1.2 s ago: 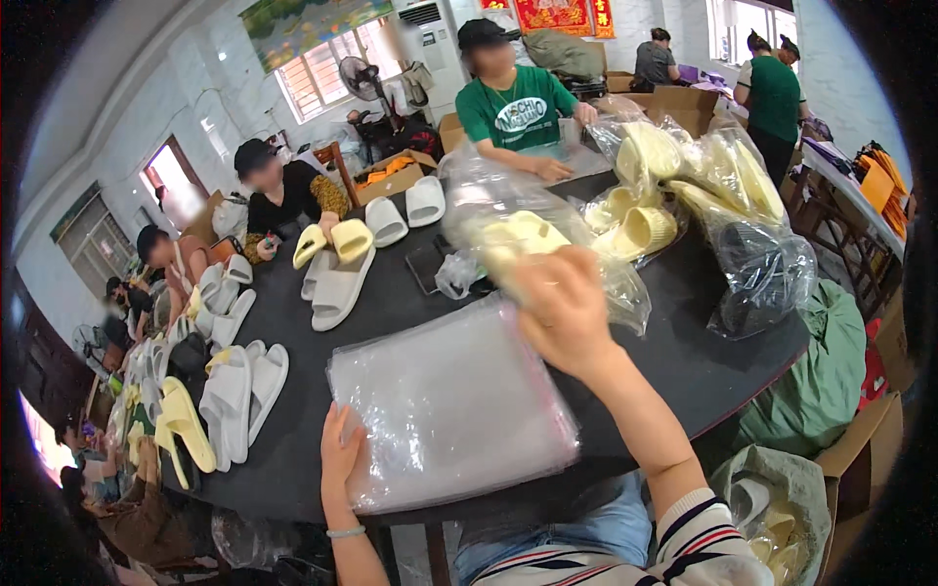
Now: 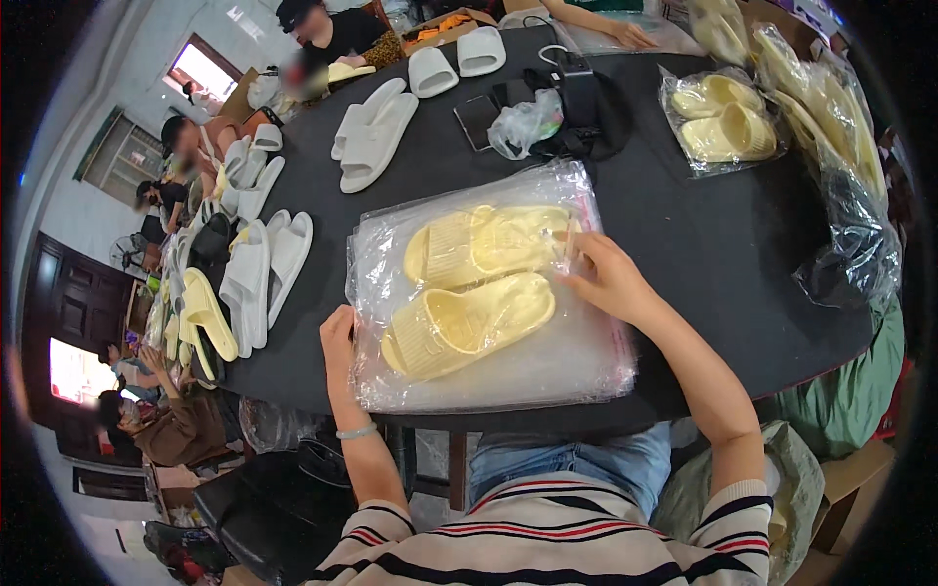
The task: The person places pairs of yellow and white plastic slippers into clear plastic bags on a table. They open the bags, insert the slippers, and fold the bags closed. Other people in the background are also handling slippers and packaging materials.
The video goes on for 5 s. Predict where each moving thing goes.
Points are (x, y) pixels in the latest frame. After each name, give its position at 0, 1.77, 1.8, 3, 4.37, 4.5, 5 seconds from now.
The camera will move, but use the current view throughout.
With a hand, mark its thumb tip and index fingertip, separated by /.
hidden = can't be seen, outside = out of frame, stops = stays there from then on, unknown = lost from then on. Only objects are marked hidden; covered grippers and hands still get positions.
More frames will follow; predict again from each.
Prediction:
clear plastic bag with pair of yellow slippers: (472, 286) (485, 280) (484, 280) (486, 285) (495, 288) (487, 285) (485, 282)
left hand: (353, 310)/(359, 323) (353, 276)/(363, 285) (355, 275)/(363, 283) (360, 311)/(348, 294) (391, 296)/(374, 262) (400, 296)/(383, 265) (409, 295)/(391, 263)
right hand: (563, 282)/(564, 250) (614, 273)/(577, 292) (606, 293)/(585, 307) (597, 329)/(594, 347) (610, 257)/(592, 270) (571, 288)/(561, 260) (498, 313)/(490, 266)

